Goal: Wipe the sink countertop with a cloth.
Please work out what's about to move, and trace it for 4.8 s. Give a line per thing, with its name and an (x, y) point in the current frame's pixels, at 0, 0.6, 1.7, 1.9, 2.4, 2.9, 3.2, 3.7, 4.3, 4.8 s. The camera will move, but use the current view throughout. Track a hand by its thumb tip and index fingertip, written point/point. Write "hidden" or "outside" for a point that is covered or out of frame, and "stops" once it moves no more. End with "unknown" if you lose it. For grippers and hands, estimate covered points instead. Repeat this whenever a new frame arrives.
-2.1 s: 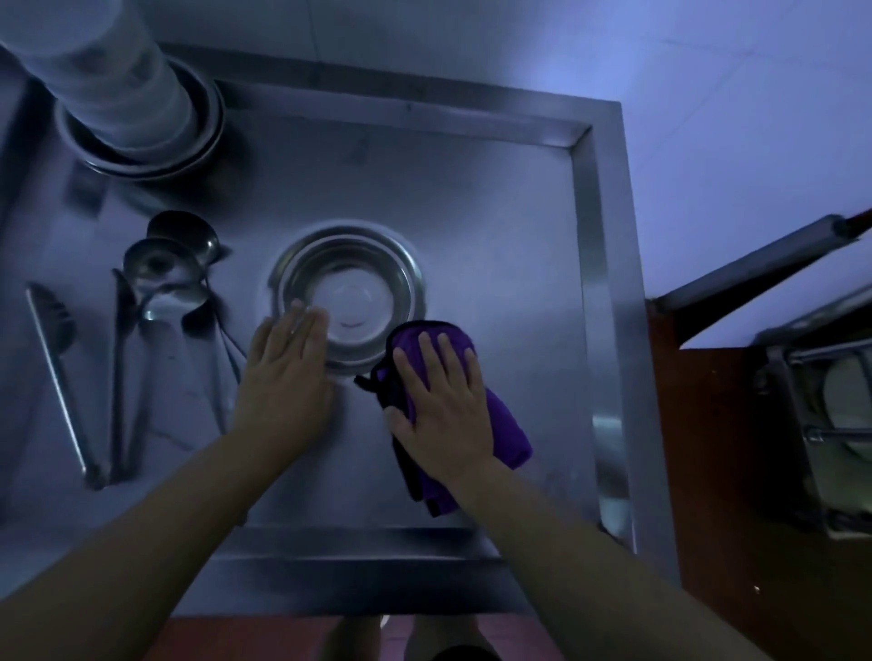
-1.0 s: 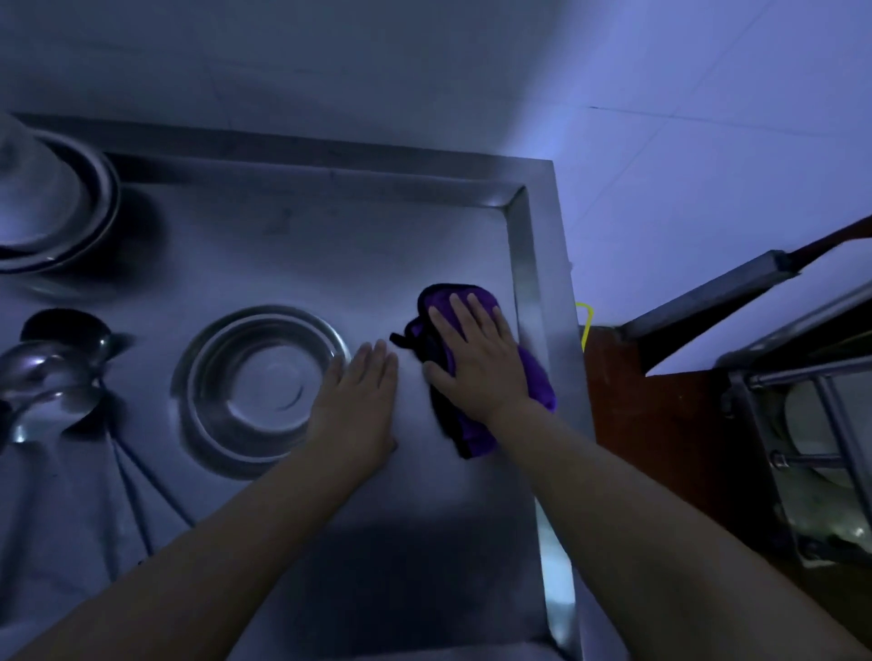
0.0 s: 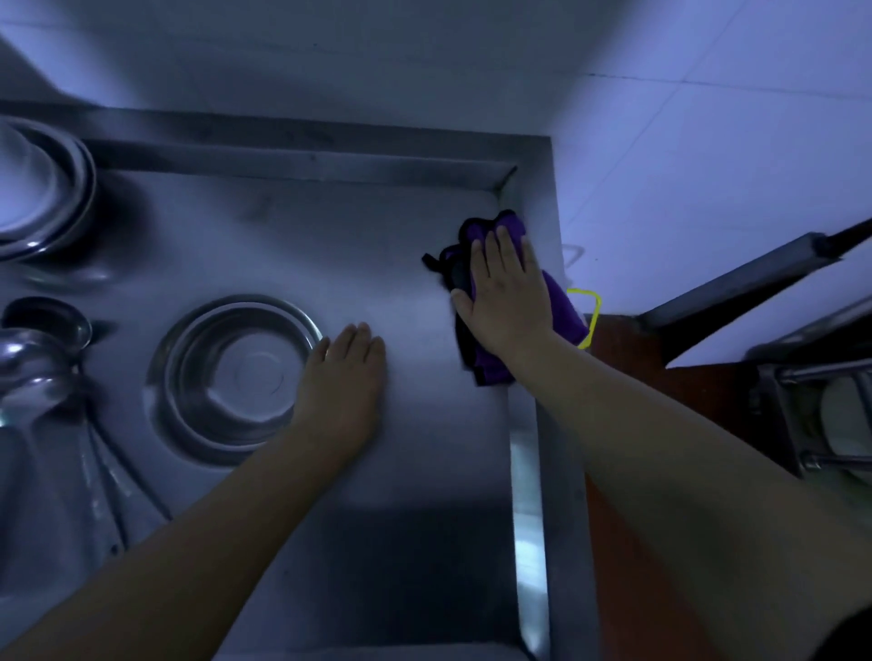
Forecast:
purple cloth with black trim: (508, 300) (517, 543) (193, 647) (244, 654) outside outside outside (460, 628) outside (409, 637)
left hand: (374, 390)/(377, 326) (271, 556)/(284, 512) outside outside outside/(360, 655) outside/(521, 649) outside outside outside outside
right hand: (457, 289)/(483, 240) (452, 564)/(487, 497) outside outside outside outside outside outside outside outside/(83, 638)

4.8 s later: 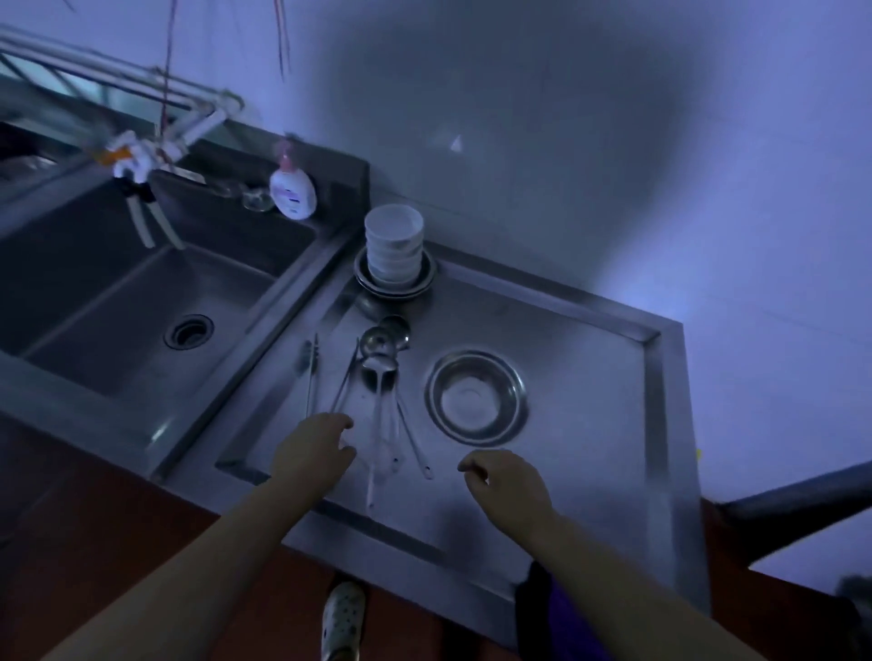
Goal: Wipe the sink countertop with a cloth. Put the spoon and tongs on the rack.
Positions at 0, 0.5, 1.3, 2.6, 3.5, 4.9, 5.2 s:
metal tongs: (327, 384) (323, 380) (318, 371) (299, 379) outside hidden hidden
bunch of metal ladle spoons: (386, 393) (383, 390) (388, 379) (402, 388) outside hidden hidden
left hand: (351, 441)/(348, 415) (335, 405)/(303, 360) (322, 394)/(298, 353) (306, 407)/(274, 378) outside unknown
right hand: (470, 467)/(458, 463) (356, 421)/(376, 419) (380, 388)/(382, 393) (398, 401)/(402, 406) outside unknown

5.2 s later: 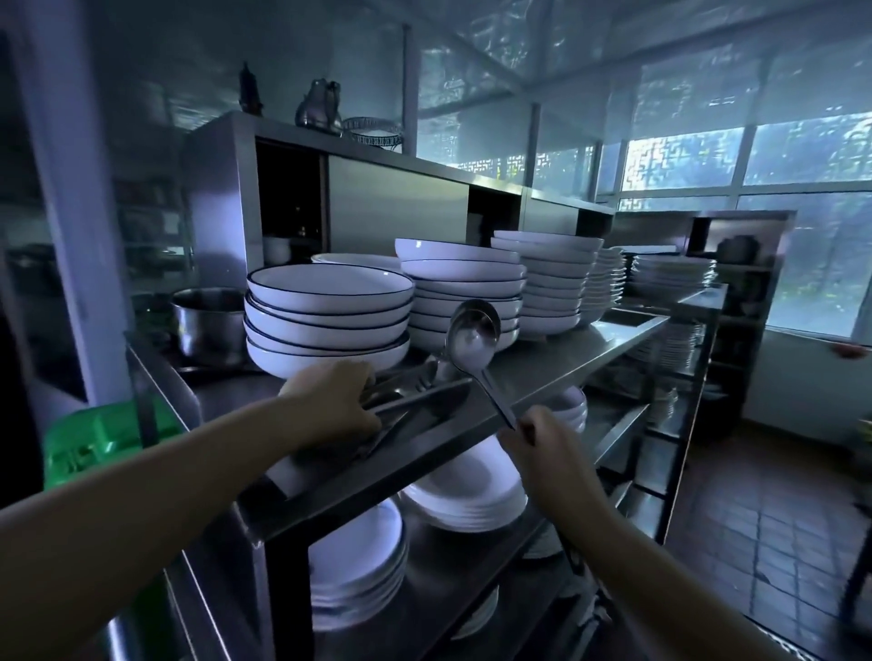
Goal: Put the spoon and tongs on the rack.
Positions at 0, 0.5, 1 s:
bunch of metal ladle spoons: (499, 398) (444, 344) (401, 262)
left hand: (383, 419)/(368, 396) (452, 348)/(457, 360) (401, 262)/(408, 270)
right hand: (502, 431)/(519, 448) (429, 360)/(445, 373) (502, 312)/(500, 323)

